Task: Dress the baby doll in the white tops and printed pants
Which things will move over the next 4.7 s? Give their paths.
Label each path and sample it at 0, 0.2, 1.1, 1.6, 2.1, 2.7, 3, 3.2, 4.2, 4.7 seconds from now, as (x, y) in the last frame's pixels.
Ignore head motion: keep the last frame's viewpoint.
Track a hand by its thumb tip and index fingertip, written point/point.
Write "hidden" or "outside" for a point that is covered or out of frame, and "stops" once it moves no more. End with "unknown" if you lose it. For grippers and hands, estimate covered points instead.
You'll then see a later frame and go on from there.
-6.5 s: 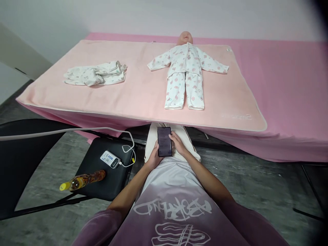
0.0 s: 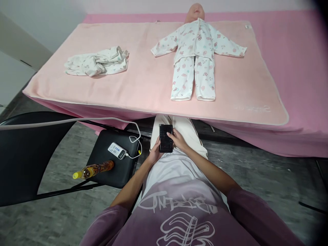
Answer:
left hand: (161, 141)/(164, 133) (164, 144)/(164, 132) (165, 144)/(164, 132) (166, 146)/(165, 132) (165, 142)/(163, 133) (165, 141)/(164, 133) (166, 143)/(164, 133) (166, 142)/(164, 133) stops
right hand: (167, 133)/(168, 133) (169, 131)/(169, 134) (164, 127)/(167, 127) (164, 127)/(167, 127) (168, 124)/(168, 127) (167, 126)/(168, 127) (163, 127)/(168, 128) (164, 126)/(168, 128) (170, 132)/(170, 133) (168, 135)/(169, 135)

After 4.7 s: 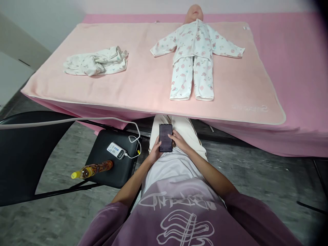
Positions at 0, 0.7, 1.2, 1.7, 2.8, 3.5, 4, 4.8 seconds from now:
right hand: (167, 135)/(168, 134) (167, 133)/(165, 131) (166, 134)/(166, 131) (167, 127)/(167, 132) (164, 138)/(166, 133) (165, 137)/(166, 133) stops

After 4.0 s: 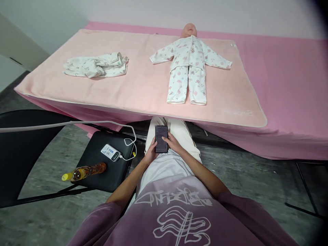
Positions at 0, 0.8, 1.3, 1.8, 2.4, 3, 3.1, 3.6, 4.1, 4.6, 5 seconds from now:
left hand: (158, 141)/(159, 133) (158, 141)/(159, 134) (159, 142)/(160, 134) (158, 141)/(158, 134) (158, 141)/(158, 133) (162, 146)/(158, 133) (162, 146)/(157, 134) (157, 139)/(158, 134) stops
right hand: (162, 137)/(161, 134) (162, 137)/(161, 134) (165, 126)/(164, 132) (160, 139)/(161, 133) (160, 141)/(161, 133) (160, 141)/(161, 134) (160, 141)/(161, 134) (163, 141)/(162, 138) (165, 147)/(162, 135) (166, 142)/(162, 137) (165, 141)/(164, 138)

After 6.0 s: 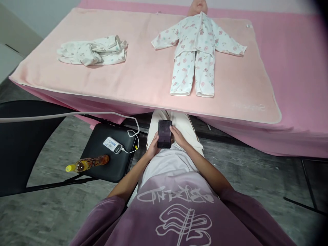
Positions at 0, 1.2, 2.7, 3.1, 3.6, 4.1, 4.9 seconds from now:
right hand: (169, 127)/(167, 130) (165, 133)/(164, 132) (160, 139)/(164, 128) (163, 132)/(163, 128) (167, 128)/(163, 128) (167, 127)/(163, 127) (161, 138)/(163, 132)

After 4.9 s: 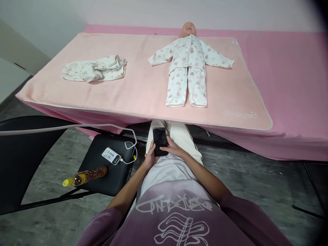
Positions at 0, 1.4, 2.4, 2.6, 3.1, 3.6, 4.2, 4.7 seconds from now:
right hand: (160, 148)/(161, 141) (162, 143)/(162, 141) (166, 133)/(163, 136) (163, 137)/(162, 136) (164, 150)/(161, 137) (166, 148)/(160, 140) (164, 151)/(160, 139) (163, 141)/(162, 138)

